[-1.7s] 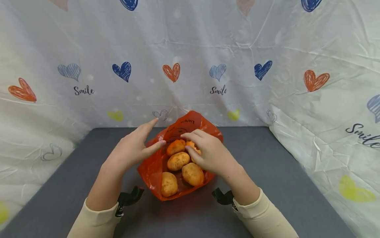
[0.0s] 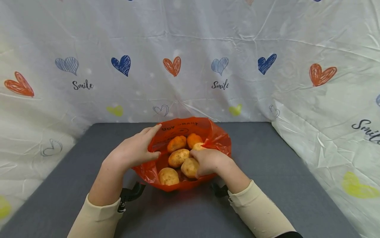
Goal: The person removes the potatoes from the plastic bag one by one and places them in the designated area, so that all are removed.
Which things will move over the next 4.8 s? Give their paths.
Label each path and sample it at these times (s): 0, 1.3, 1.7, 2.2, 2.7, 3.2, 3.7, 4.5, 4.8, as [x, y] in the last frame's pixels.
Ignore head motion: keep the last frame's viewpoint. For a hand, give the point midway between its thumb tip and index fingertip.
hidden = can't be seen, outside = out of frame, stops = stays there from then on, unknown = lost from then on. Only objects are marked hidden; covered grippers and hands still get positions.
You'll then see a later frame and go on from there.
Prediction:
smooth oval potato: [191, 168] [207, 136] [216, 128] [233, 121] [240, 120] [241, 127] [245, 133] [241, 142] [238, 144]
right hand: [193, 170] [210, 134] [221, 125] [237, 119] [244, 118] [245, 124] [251, 131] [246, 140] [244, 142]

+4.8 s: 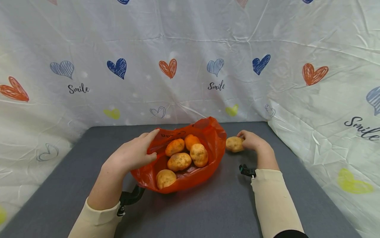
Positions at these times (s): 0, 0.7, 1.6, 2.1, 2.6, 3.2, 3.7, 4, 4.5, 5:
right hand: [241, 142] [235, 144] [230, 126] [216, 124] [194, 138] [187, 149] [192, 151] [195, 151] stops

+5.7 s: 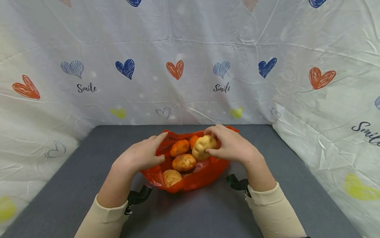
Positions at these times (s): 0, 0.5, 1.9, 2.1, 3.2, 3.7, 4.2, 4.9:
long knobbly potato: [204, 147] [210, 137] [241, 118] [243, 119] [250, 122] [250, 126] [252, 131] [255, 137]
right hand: [205, 145] [214, 137] [247, 116] [249, 116] [255, 118] [255, 122] [258, 126] [262, 132]

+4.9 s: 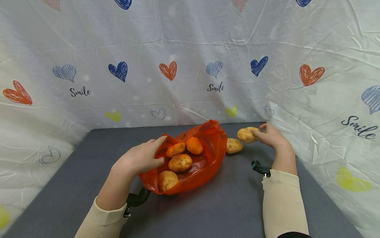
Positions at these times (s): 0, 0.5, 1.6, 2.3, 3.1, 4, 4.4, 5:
long knobbly potato: [249, 135] [252, 140] [254, 144] stops
right hand: [255, 130] [259, 137] [259, 142] [258, 142] [259, 130] [228, 124] [201, 135] [181, 161]

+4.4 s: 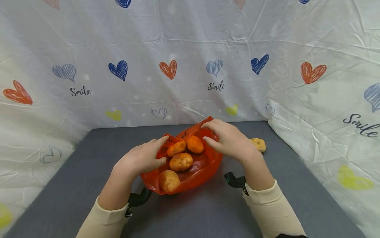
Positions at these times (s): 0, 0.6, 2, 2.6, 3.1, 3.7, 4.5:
dark-speckled oval potato: [181, 162] [180, 162] [184, 152] [194, 141] [202, 134] [217, 130] [235, 123]
right hand: [201, 134] [181, 160] [185, 152] [196, 142] [205, 136] [221, 131] [238, 125]

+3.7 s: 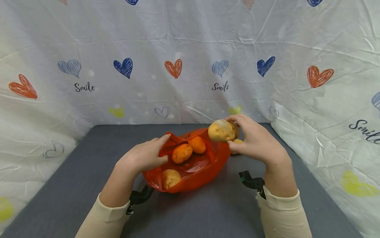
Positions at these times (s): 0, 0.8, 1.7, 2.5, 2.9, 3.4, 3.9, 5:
dark-speckled oval potato: [223, 131] [240, 125] [240, 141] [241, 144] [239, 155] [237, 159] [236, 159] [242, 158]
left hand: [168, 147] [161, 143] [162, 143] [159, 143] [160, 143] [160, 144] stops
right hand: [226, 133] [243, 127] [241, 143] [243, 146] [238, 157] [238, 160] [238, 158] [199, 139]

